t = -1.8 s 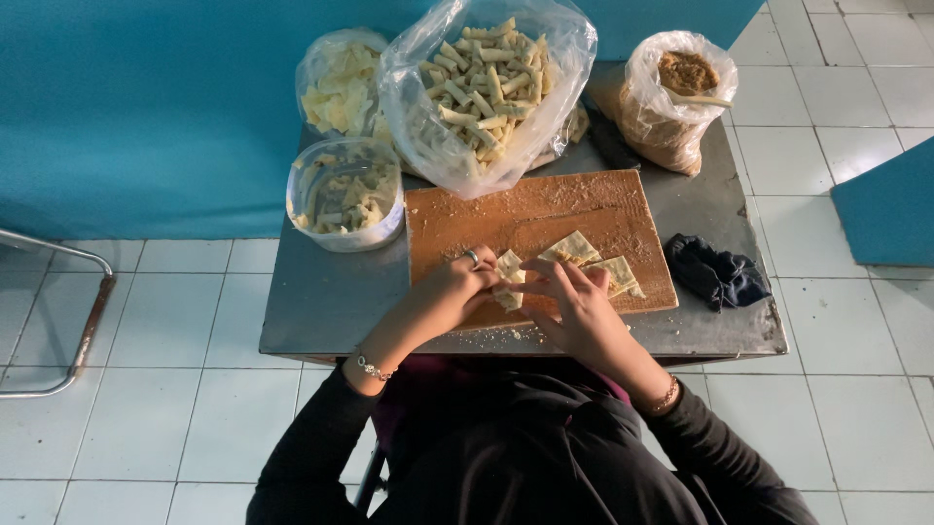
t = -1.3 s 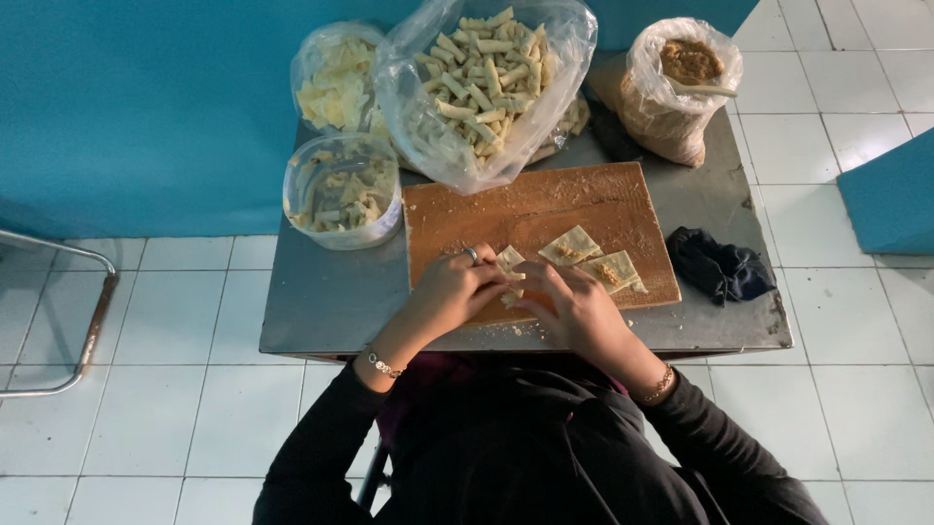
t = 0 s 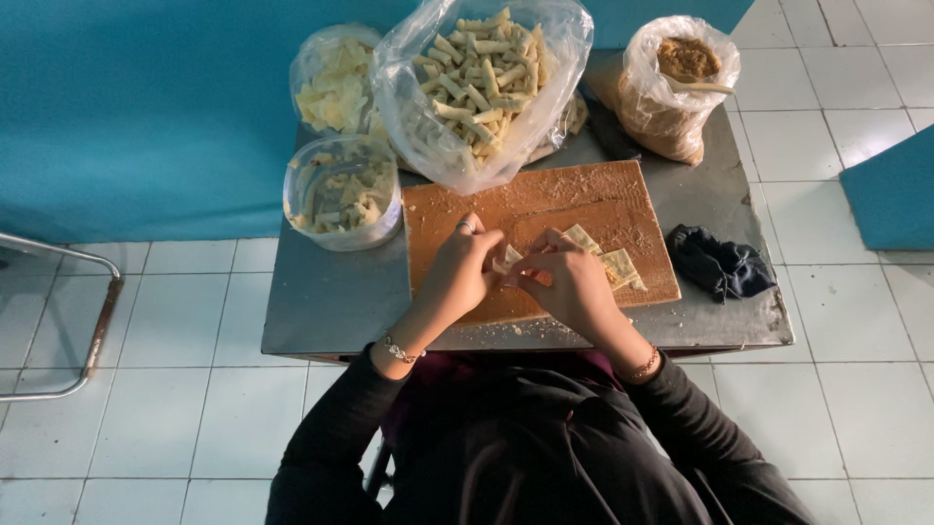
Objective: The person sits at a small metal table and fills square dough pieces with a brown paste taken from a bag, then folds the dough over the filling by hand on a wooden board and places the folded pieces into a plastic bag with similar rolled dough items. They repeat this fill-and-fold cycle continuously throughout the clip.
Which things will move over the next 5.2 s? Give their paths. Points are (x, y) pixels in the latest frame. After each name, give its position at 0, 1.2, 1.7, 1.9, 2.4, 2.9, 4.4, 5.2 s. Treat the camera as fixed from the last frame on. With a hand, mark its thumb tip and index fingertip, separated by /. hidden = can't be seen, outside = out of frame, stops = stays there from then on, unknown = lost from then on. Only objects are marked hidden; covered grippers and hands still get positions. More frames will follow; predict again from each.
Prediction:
left hand: (503, 279)/(497, 265) (503, 280)/(497, 271) (501, 283)/(493, 273) (500, 276)/(493, 269) (504, 273)/(495, 263) (485, 271)/(493, 269) (498, 267)/(489, 264) (497, 264)/(499, 257)

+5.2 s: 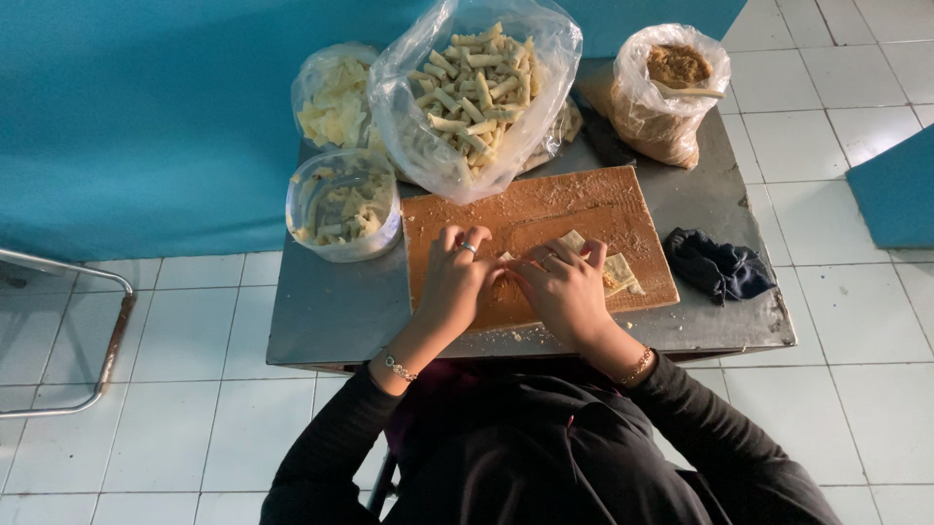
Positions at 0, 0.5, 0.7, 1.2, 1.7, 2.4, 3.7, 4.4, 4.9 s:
left hand: (499, 272)/(501, 264) (496, 268)/(493, 263) (501, 266)/(497, 260) (495, 262)/(492, 257) (495, 262)/(496, 251) (488, 267)/(476, 275) (578, 282)/(566, 275) (575, 277)/(584, 253) (582, 292)/(588, 252)
right hand: (512, 275)/(513, 265) (522, 266)/(509, 248) (511, 271)/(511, 259) (524, 265)/(510, 254) (523, 263)/(504, 248) (514, 252)/(507, 238) (638, 289)/(648, 276) (624, 278)/(637, 268) (626, 281)/(642, 254)

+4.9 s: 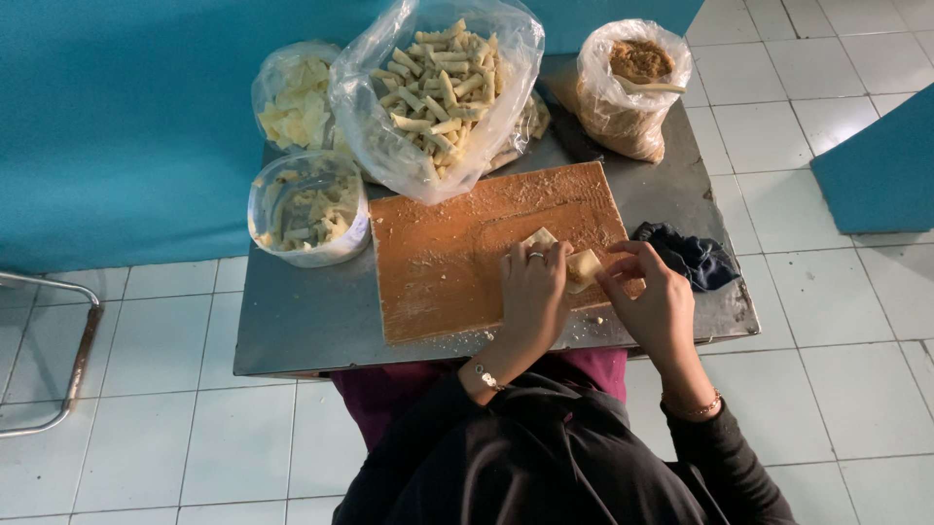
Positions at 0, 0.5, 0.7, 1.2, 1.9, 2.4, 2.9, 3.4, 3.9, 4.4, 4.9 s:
square dough wrapper with filling: (582, 270) (578, 271) (576, 272) (565, 272) (499, 292) (501, 296) (501, 297) (504, 299) (503, 291) stops
left hand: (559, 287)/(564, 247) (543, 276)/(540, 268) (541, 274)/(539, 268) (542, 270)/(535, 263) (483, 298)/(478, 282) (501, 303)/(504, 278) (490, 322)/(502, 293) (497, 302)/(503, 277) (498, 303)/(497, 281) (497, 312)/(494, 299) (500, 316)/(491, 304)
right hand: (601, 275)/(615, 248) (598, 276)/(612, 248) (597, 274)/(611, 248) (590, 273)/(601, 240) (510, 296)/(523, 248) (516, 298)/(511, 254) (512, 300)/(509, 262) (508, 314)/(503, 265) (508, 307)/(508, 267) (514, 307)/(503, 261) (510, 305)/(504, 269)

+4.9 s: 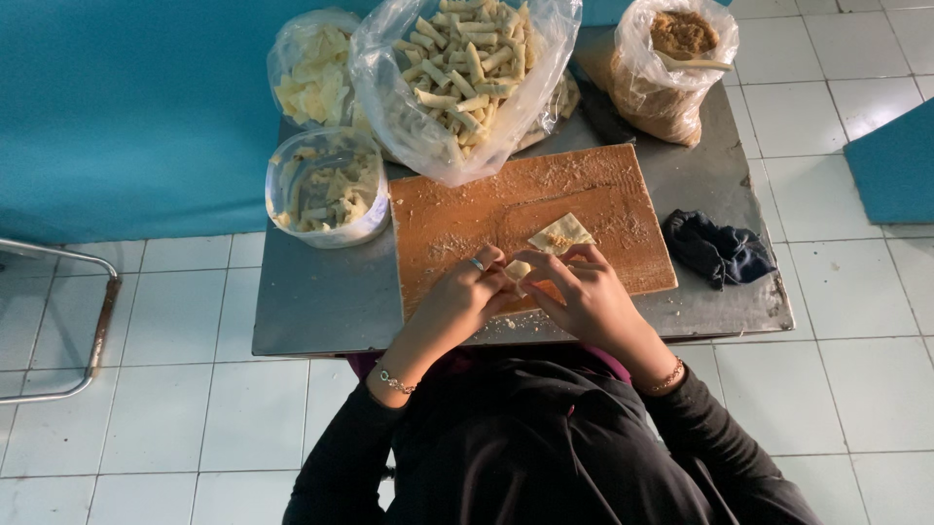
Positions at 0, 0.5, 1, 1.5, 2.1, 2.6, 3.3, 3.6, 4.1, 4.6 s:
square dough wrapper with filling: (517, 273) (517, 268) (517, 268) (519, 269) (514, 267) (519, 266) (515, 262) (515, 259) (507, 250) hidden
left hand: (516, 302)/(508, 289) (511, 285)/(505, 275) (508, 285)/(504, 276) (507, 286)/(506, 277) (506, 287)/(504, 276) (506, 278)/(507, 270) (499, 275)/(502, 269) (508, 270)/(509, 260) (494, 261)/(486, 257) (441, 209)/(423, 221)
right hand: (528, 291)/(523, 254) (523, 288)/(520, 281) (532, 286)/(523, 276) (523, 297)/(520, 282) (521, 283)/(520, 276) (518, 289)/(521, 277) (525, 278)/(524, 265) (530, 272)/(527, 260) (526, 263)/(518, 253) (489, 73)/(492, 64)

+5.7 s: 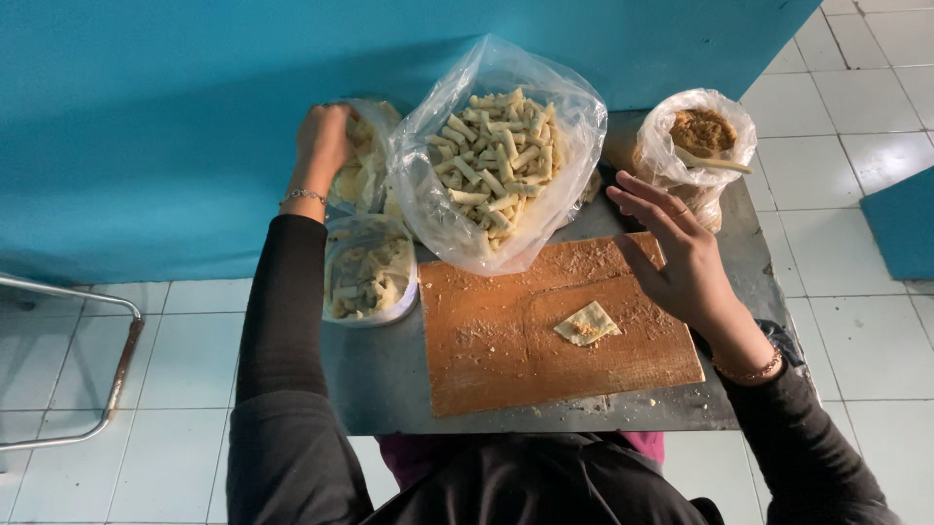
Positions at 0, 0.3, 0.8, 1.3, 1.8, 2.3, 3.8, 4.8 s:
square dough wrapper with filling: hidden (346, 129) (418, 190) (487, 305) (512, 350) (522, 350) stops
triangular dough wrapper: hidden hidden (411, 215) (486, 314) (474, 311) stops
small wooden spoon: (714, 162) (714, 162) (714, 162) (714, 162) (714, 162) (714, 162) (714, 137) (749, 145)
left hand: (360, 134)/(363, 112) (352, 103)/(348, 92) (403, 187)/(404, 183) (471, 296)/(485, 280) (507, 364)/(506, 349) (523, 358)/(521, 343) (525, 361)/(530, 342) (505, 357)/(514, 330)
right hand: (617, 240)/(613, 190) (602, 242)/(596, 198) (512, 251)/(499, 217) (514, 287)/(506, 264) (527, 313)/(510, 312) (568, 283)/(546, 281) (724, 139)/(726, 127) (812, 153)/(799, 142)

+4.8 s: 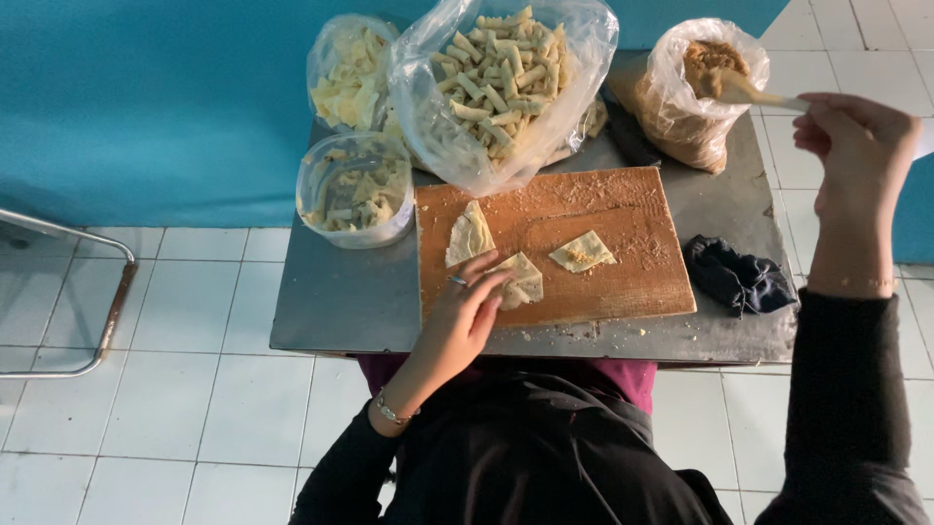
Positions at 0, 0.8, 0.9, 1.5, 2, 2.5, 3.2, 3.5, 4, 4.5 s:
small wooden spoon: (759, 96) (554, 268) (554, 267) (552, 266) (549, 263) (736, 107) (735, 89) stops
left hand: (498, 300)/(509, 274) (490, 308)/(507, 278) (492, 307)/(512, 275) (494, 310)/(503, 280) (487, 301)/(487, 291) (501, 295)/(498, 286) (512, 291)/(504, 282) (517, 292)/(509, 281) (515, 291)/(508, 282) (508, 292)/(505, 267)
right hand: (822, 109)/(810, 97) (598, 269)/(587, 252) (596, 267)/(584, 252) (596, 264)/(583, 251) (602, 259)/(587, 248) (810, 122)/(790, 114) (418, 223)/(383, 199) (409, 230)/(374, 198) (409, 227)/(389, 195) (567, 265)/(537, 244)

